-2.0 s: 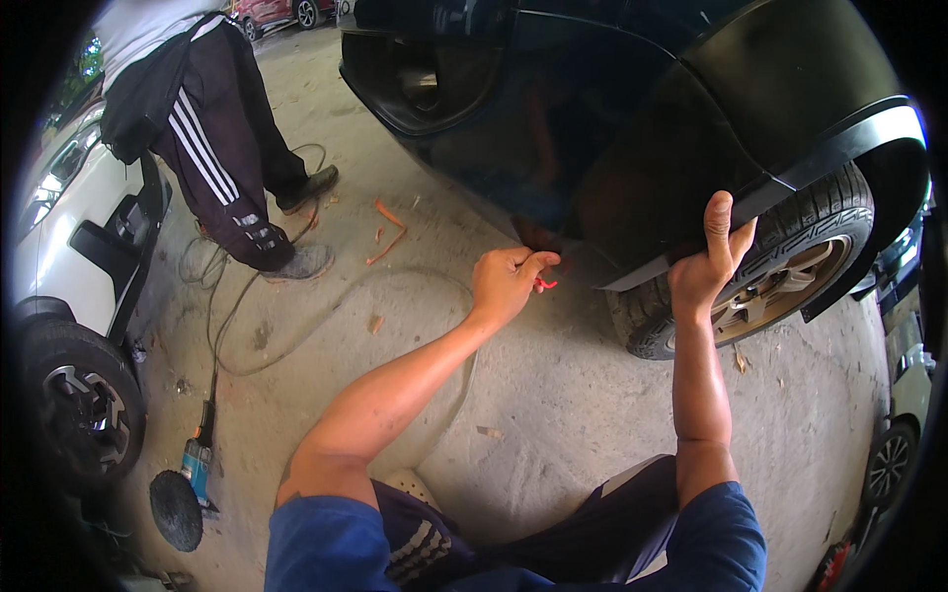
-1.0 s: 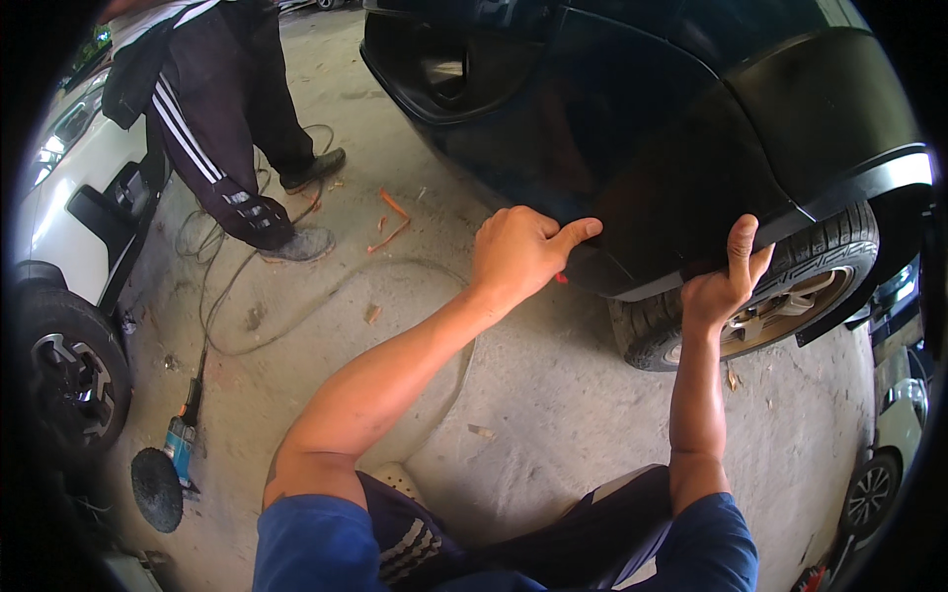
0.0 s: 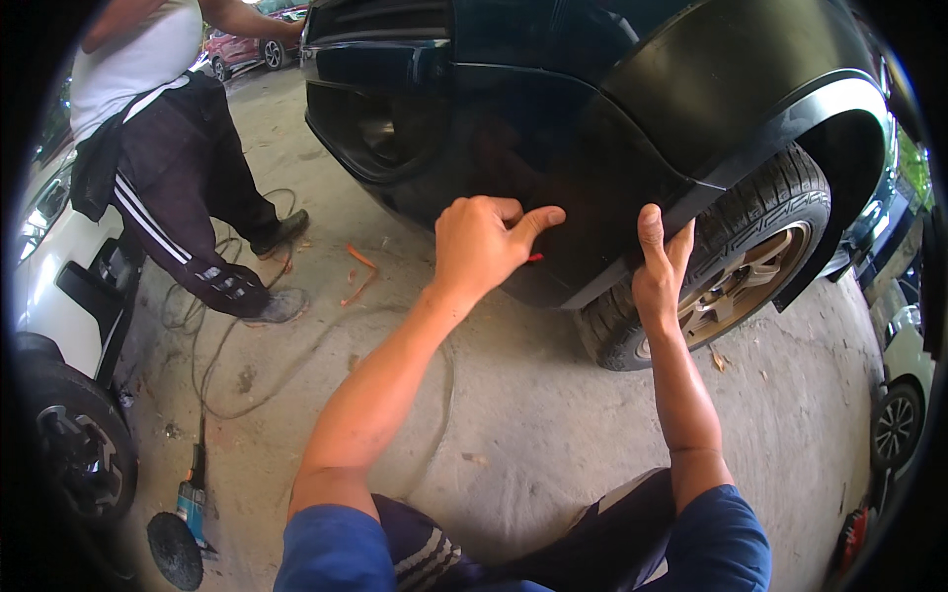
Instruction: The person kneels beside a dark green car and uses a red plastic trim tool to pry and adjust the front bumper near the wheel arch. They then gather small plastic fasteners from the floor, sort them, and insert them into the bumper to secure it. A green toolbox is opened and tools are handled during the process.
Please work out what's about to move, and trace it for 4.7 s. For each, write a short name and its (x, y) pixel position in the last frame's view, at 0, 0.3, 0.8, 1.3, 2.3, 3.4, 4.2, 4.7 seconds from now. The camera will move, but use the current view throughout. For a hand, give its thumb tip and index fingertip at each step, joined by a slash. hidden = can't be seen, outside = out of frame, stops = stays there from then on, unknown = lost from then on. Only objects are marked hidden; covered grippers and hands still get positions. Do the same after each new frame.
red plastic trim tool: (533, 258) (513, 269) (488, 317) (475, 324) (452, 335) (463, 336) (453, 337) (456, 341)
left hand: (560, 215)/(517, 247) (538, 238)/(508, 256) (498, 292)/(496, 298) (490, 289)/(485, 300) (465, 279)/(467, 292) (475, 279)/(480, 288) stops
right hand: (650, 206)/(665, 178) (643, 201)/(658, 174) (654, 199)/(661, 175) (651, 197)/(656, 191) (622, 206)/(651, 167) (627, 206)/(654, 168) (614, 207)/(654, 161) (628, 208)/(651, 166)

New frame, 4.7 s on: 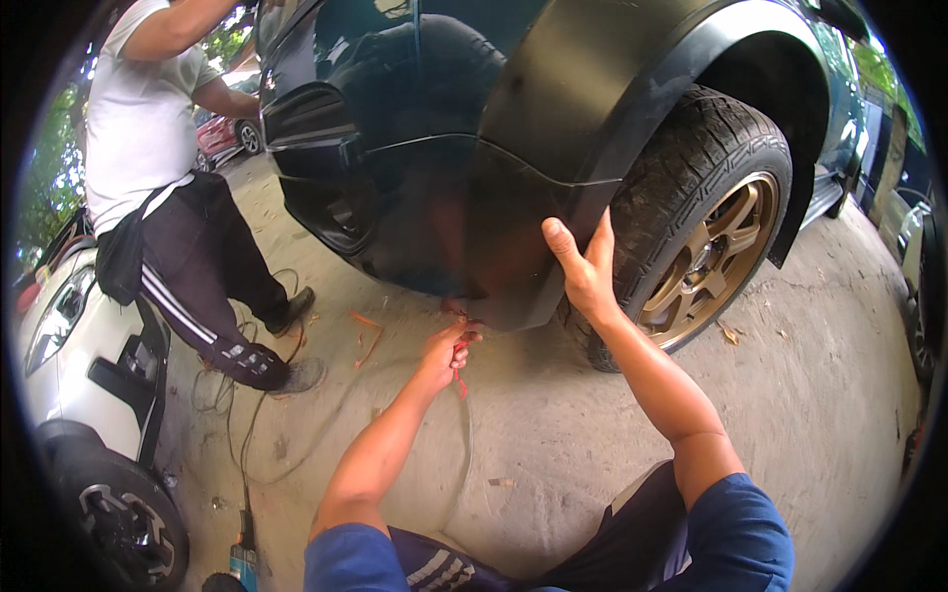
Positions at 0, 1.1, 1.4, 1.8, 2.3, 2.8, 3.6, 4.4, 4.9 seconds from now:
red plastic trim tool: (459, 376) hidden hidden hidden (119, 514) hidden hidden hidden hidden
left hand: (460, 318)/(474, 328) outside outside outside (115, 511)/(122, 513) (113, 447)/(120, 448) (142, 307)/(150, 313) (177, 233)/(182, 236) (191, 263)/(193, 267)
right hand: (547, 224)/(572, 177) (627, 326)/(644, 273) (732, 454)/(717, 424) (501, 439)/(514, 425) (284, 426)/(308, 433) (145, 264)/(161, 269) (193, 169)/(200, 172) (151, 198)/(149, 204) (168, 260)/(170, 266)

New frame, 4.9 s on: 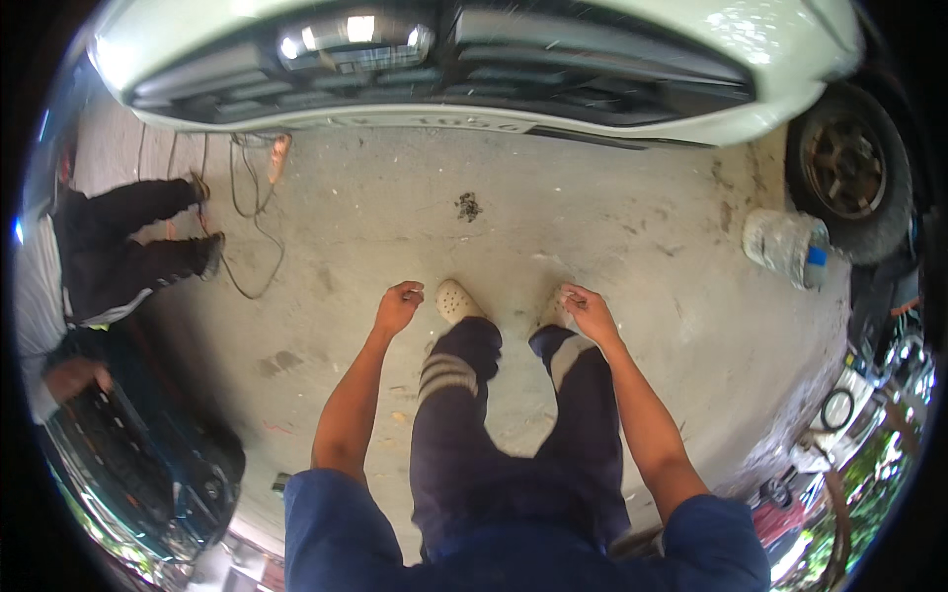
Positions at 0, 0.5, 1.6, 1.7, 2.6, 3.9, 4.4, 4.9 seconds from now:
left hand: (418, 295)/(421, 289) (457, 199)/(459, 192) (444, 195)/(451, 190) stops
right hand: (561, 299)/(564, 288) (487, 197)/(488, 193) (466, 179)/(464, 183) stops

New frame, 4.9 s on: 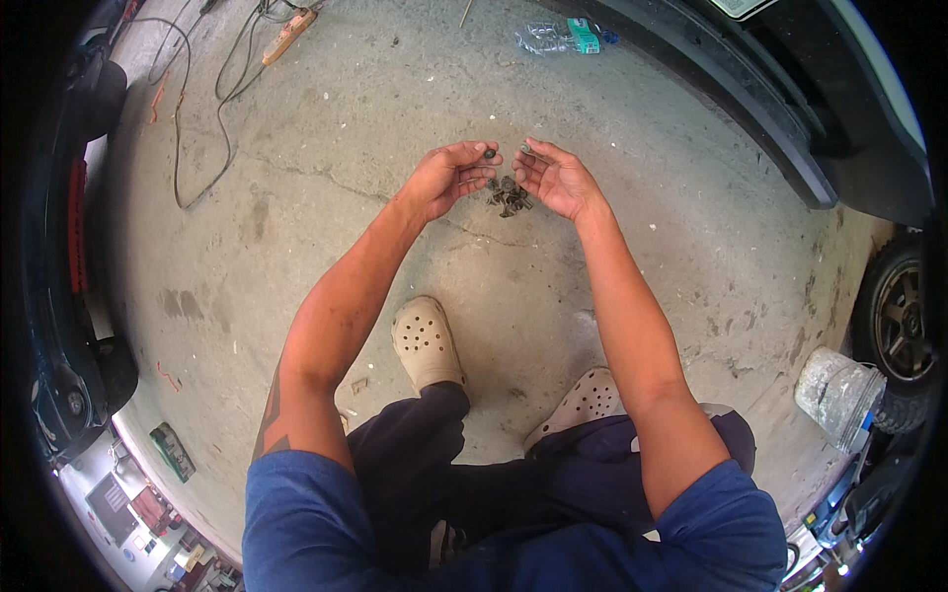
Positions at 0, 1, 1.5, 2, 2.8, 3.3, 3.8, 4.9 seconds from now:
small black plastic fastener: (489, 152) (475, 182) hidden hidden hidden hidden hidden hidden
small grey plastic fastener: (526, 149) (526, 169) hidden hidden hidden hidden hidden hidden
left hand: (480, 145)/(495, 148) (476, 188)/(485, 176) (475, 191)/(483, 180) (485, 178)/(485, 170) (487, 209)/(489, 197) (460, 186)/(468, 174) (465, 188)/(467, 182) (513, 203)/(510, 199)
right hand: (532, 141)/(528, 147) (530, 159)/(522, 162) (512, 182)/(514, 185) (530, 175)/(524, 179) (539, 178)/(533, 184) (549, 169)/(544, 175) (545, 175)/(546, 179) (534, 210)/(539, 204)

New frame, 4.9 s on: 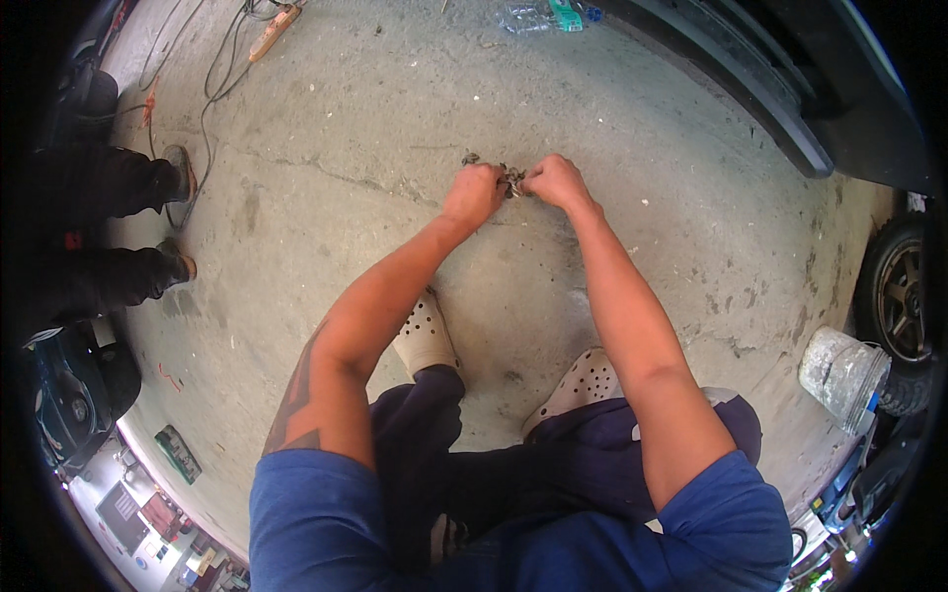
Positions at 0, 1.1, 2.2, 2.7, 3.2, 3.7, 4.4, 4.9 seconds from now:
handful of black plastic fasteners: hidden (530, 164) (505, 164) (503, 165) (501, 164) (500, 166) (522, 158) (539, 157)
left hand: (501, 183)/(498, 179) (463, 167)/(470, 174) (471, 160)/(480, 164) stops
right hand: (523, 190)/(528, 184) (533, 154)/(533, 152) (512, 166)/(500, 150) (509, 170)/(498, 151) (507, 169)/(496, 151) (507, 171)/(494, 151) (516, 124)/(494, 141) (533, 123)/(511, 139)

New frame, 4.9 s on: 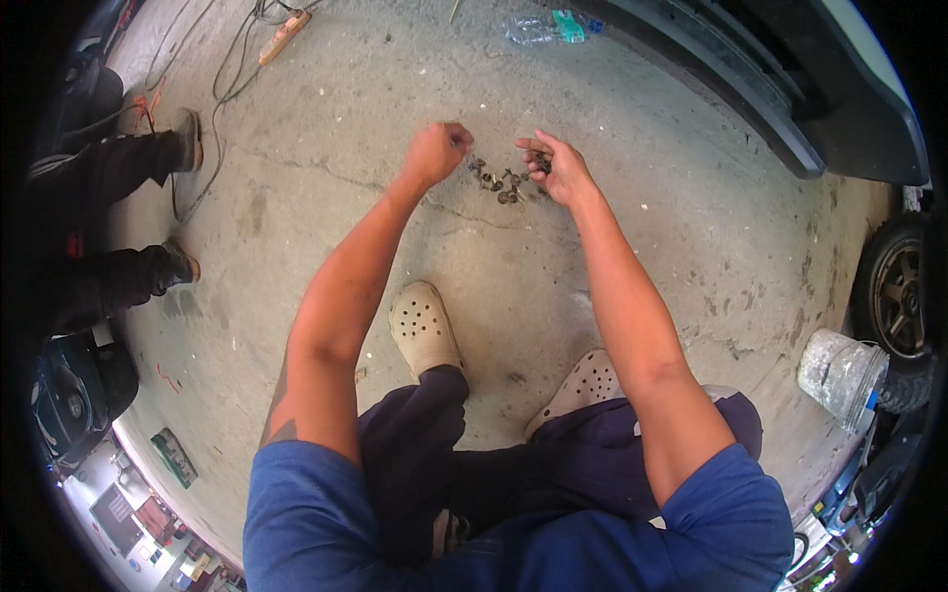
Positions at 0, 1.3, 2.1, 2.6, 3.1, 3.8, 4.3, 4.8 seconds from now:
handful of black plastic fasteners: (542, 163) (526, 173) (533, 162) (537, 170) (543, 169) (537, 170) stops
left hand: (471, 146)/(472, 138) (485, 155)/(495, 150) (503, 152)/(509, 147) (489, 158)/(492, 155) (490, 174)/(495, 167) (468, 167)/(482, 161) (476, 161)/(492, 158) (487, 158)/(497, 155)
right hand: (537, 130)/(516, 146) (502, 157)/(496, 154) (522, 141)/(515, 144) (526, 156)/(517, 156) (532, 151)/(523, 153) (525, 151)/(517, 153) (521, 154)/(513, 155) (519, 153)/(508, 156)

